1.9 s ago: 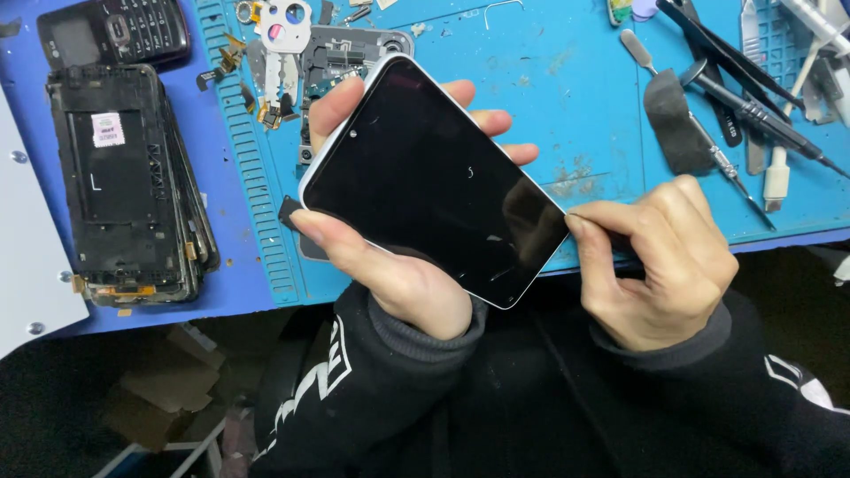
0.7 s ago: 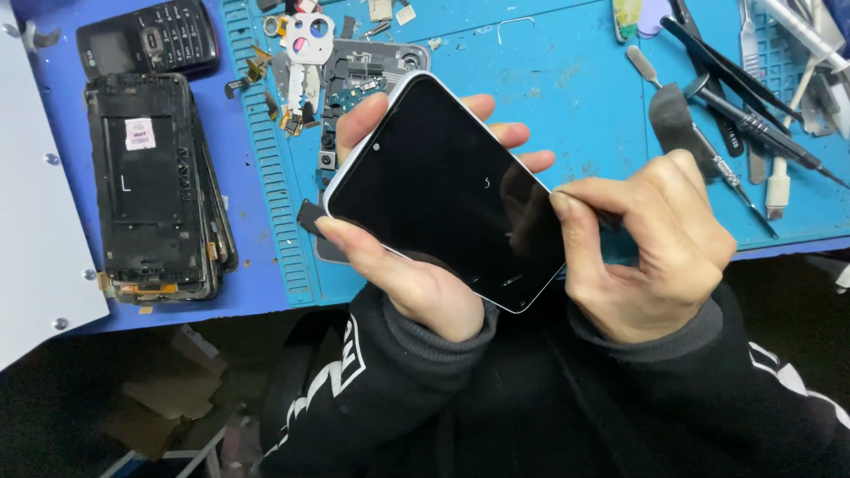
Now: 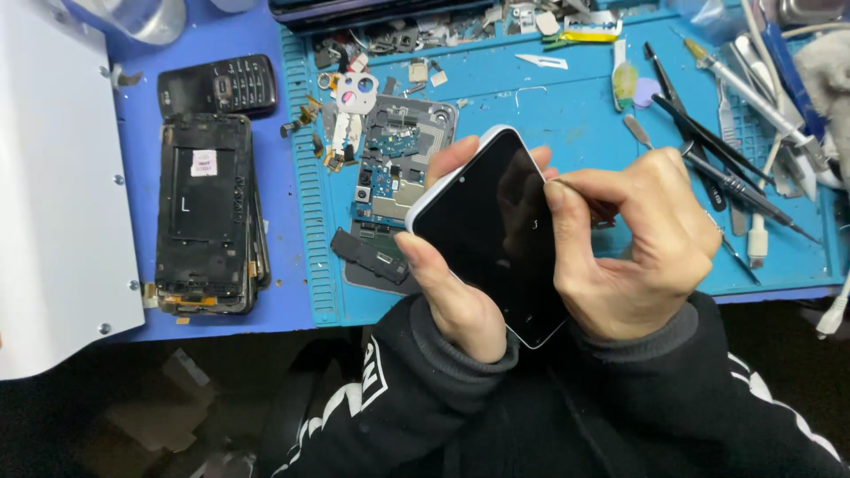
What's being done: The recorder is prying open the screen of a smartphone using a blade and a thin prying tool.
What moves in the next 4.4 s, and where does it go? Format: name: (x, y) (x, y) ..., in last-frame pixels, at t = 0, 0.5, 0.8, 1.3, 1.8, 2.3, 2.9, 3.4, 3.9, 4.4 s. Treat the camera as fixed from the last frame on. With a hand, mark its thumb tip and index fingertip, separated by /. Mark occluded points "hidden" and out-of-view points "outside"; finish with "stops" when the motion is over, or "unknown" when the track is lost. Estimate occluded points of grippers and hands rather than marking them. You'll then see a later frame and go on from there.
white-framed smartphone: (491, 232) (490, 267) (488, 270) (488, 269) (485, 266) (486, 261) (489, 253) (495, 280) (492, 281) (485, 259)
dark razor blade: (599, 210) (597, 192) (596, 191) (592, 190) (565, 172) (539, 154) (539, 127) (537, 147) hidden hidden
left hand: (389, 236)/(478, 145) (381, 274)/(485, 157) (375, 284)/(481, 161) (383, 286)/(483, 166) (383, 290)/(478, 166) (387, 269)/(456, 156) (386, 270)/(462, 147) (394, 301)/(475, 151) (414, 333)/(477, 168) (400, 308)/(467, 167)
right hand: (561, 177)/(570, 183) (551, 159)/(562, 162) (544, 155)/(555, 158) (541, 150)/(553, 160) (537, 144)/(554, 150) (523, 156)/(542, 141) (556, 135)/(550, 90) (541, 152)/(545, 139) (542, 163)/(548, 154) (546, 185)/(553, 180)

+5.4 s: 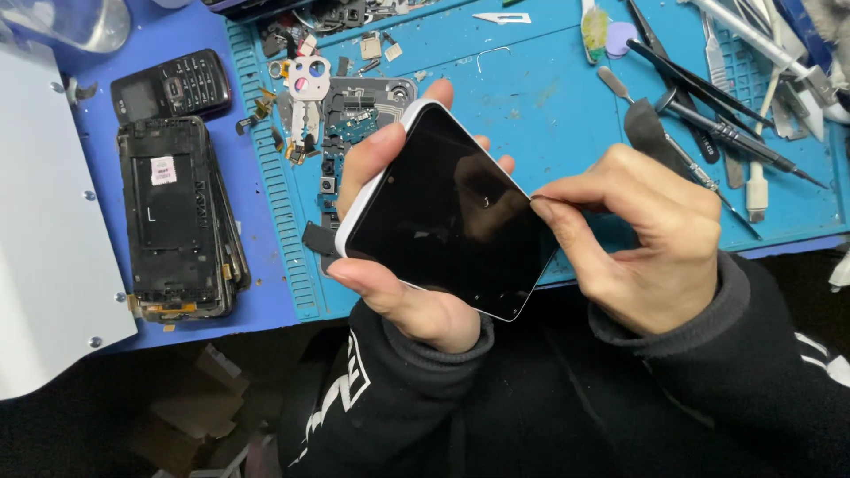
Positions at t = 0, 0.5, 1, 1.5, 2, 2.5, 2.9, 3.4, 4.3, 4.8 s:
white-framed smartphone: (448, 212) (446, 206) (439, 205) (436, 209) (429, 209) (426, 211) (413, 214) (418, 227) (431, 224) (424, 228)
left hand: (320, 279)/(397, 137) (323, 276)/(395, 136) (318, 275)/(390, 141) (311, 260)/(374, 142) (290, 249)/(369, 145) (285, 246)/(364, 139) (288, 266)/(363, 140) (305, 270)/(379, 152) (306, 291)/(370, 158) (309, 274)/(354, 148)
right hand: (543, 201)/(550, 189) (558, 215)/(562, 203) (565, 223)/(569, 212) (567, 228)/(571, 217) (558, 223)/(564, 221) (536, 208)/(543, 207) (509, 190)/(518, 193) (482, 166)/(491, 175) (549, 229)/(553, 217) (555, 229)/(558, 215)

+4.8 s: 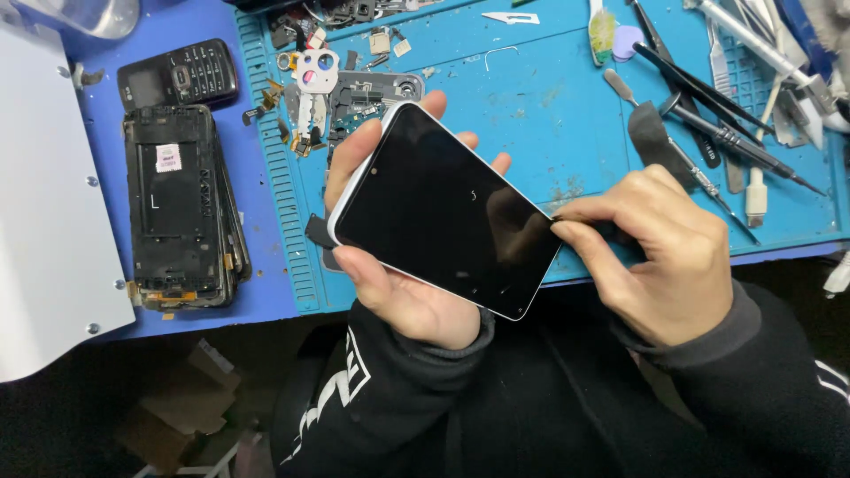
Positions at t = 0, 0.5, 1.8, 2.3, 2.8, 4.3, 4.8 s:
white-framed smartphone: (445, 212) (421, 225) (467, 258) (403, 212) (471, 210) (468, 231) (468, 218)
dark razor blade: hidden (563, 206) hidden (482, 238) (617, 220) (544, 257) (552, 242)
clear spray bottle: (100, 16) (100, 16) outside outside (731, 322) hidden outside
left hand: (332, 254)/(374, 131) (289, 223)/(344, 108) (342, 152)/(376, 81) (289, 182)/(333, 75) (319, 191)/(373, 90) (355, 176)/(391, 109) (339, 165)/(381, 91)
right hand: (570, 220)/(574, 207) (593, 209)/(601, 163) outside (339, 233)/(321, 179) (776, 320)/(732, 247) unknown

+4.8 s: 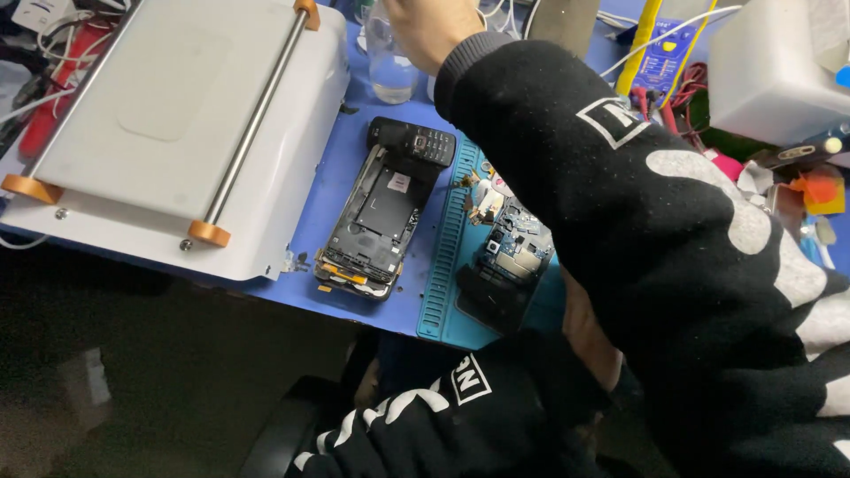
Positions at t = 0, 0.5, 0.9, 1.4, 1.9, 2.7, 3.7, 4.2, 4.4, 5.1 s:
white-framed smartphone: (628, 323) (638, 312) (624, 311) (639, 304) (647, 296) (641, 299) (653, 301) (655, 303) (651, 306) (661, 323)
dark razor blade: (693, 353) (708, 342) (703, 357) (725, 353) (688, 353) (704, 376) (700, 386) (706, 362) (705, 338) hidden
left hand: (577, 257)/(591, 232) (591, 252)/(606, 224) (579, 255)/(600, 229) (593, 270)/(607, 241) (619, 288)/(609, 247) (594, 286)/(606, 259) (624, 277)/(617, 249) (625, 277)/(619, 248) (616, 277)/(617, 248) (616, 303)/(632, 259)
right hand: outside/(391, 3) (739, 271)/(743, 243) (760, 362)/(775, 341) (702, 368)/(718, 343) (680, 351)/(691, 343) (672, 354)/(683, 346) (673, 358)/(682, 356) (674, 334)/(687, 333) (675, 317)/(687, 315) (684, 268)/(692, 268)

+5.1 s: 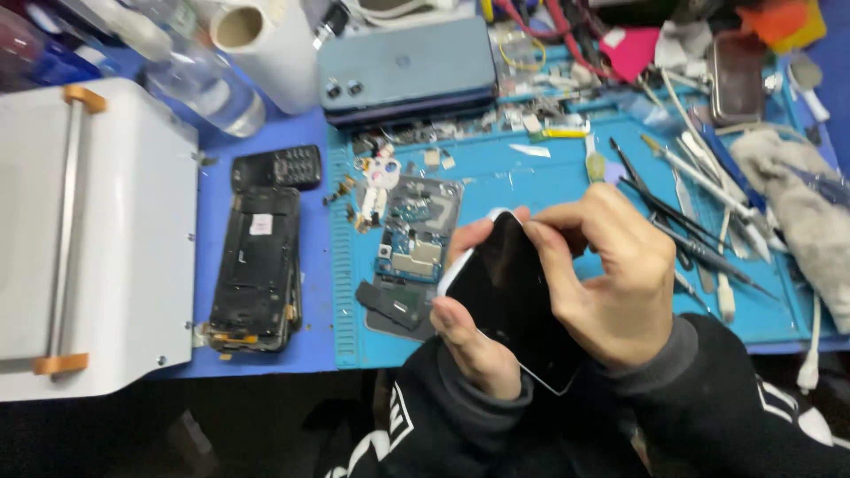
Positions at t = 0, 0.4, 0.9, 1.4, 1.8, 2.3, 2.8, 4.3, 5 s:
white-framed smartphone: (511, 299) (495, 284) (494, 286) (489, 268) (498, 265) (502, 260) (500, 258) (486, 255) (494, 255)
left hand: (427, 307)/(489, 221) (412, 292)/(479, 195) (411, 307)/(480, 208) (407, 290)/(472, 203) (410, 283)/(473, 204) (416, 282)/(470, 204) (414, 285)/(470, 204) (395, 273)/(448, 192) (398, 265)/(438, 197)
right hand: (533, 220)/(536, 220) (526, 204)/(532, 199) (532, 225)/(538, 218) (536, 227)/(543, 223) (556, 247)/(557, 242) (568, 266)/(572, 260) (572, 277)/(581, 271) (702, 246)/(696, 237) (651, 251)/(654, 217)

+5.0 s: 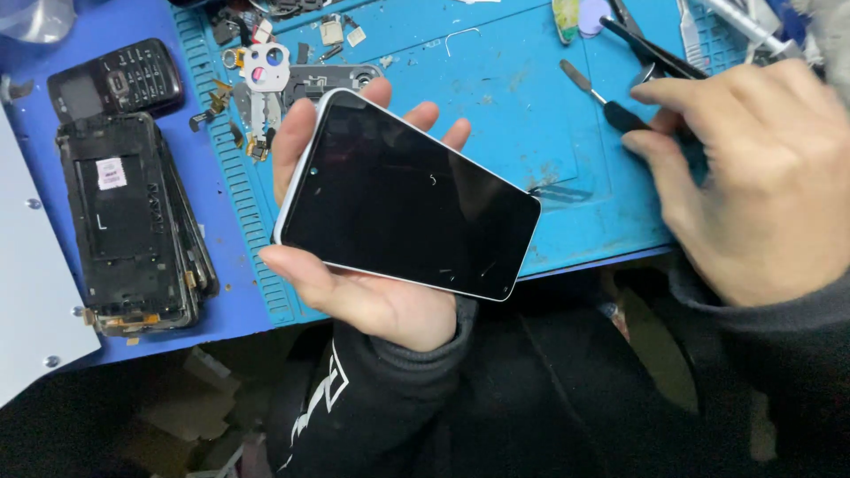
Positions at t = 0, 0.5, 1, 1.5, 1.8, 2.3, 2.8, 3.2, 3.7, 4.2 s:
white-framed smartphone: (405, 197) (410, 171) (420, 184) (435, 196) (430, 199) (433, 193) (414, 186) (416, 180) (417, 182) (415, 188)
dark razor blade: (562, 193) (570, 162) (579, 174) (585, 181) (580, 184) (589, 173) (546, 156) (537, 150) hidden hidden
flat black prying tool: (637, 127) (644, 153) (644, 176) (635, 183) (631, 191) (715, 164) (550, 142) (545, 151) (543, 155) (565, 171)
left hand: (239, 253)/(311, 117) (246, 220)/(303, 112) (253, 250)/(306, 119) (293, 232)/(311, 129) (291, 215)/(306, 124) (280, 224)/(309, 122) (274, 243)/(313, 129) (282, 235)/(321, 123) (276, 232)/(319, 117) (272, 249)/(317, 120)
right hand: (641, 141)/(647, 90) (627, 172)/(618, 138) (617, 147)/(629, 104) (619, 210)/(625, 166) (636, 226)/(621, 185) (682, 182)/(674, 159) (569, 147)/(546, 119) (565, 168)/(551, 137) (582, 161)/(552, 144) (551, 188)/(547, 161)

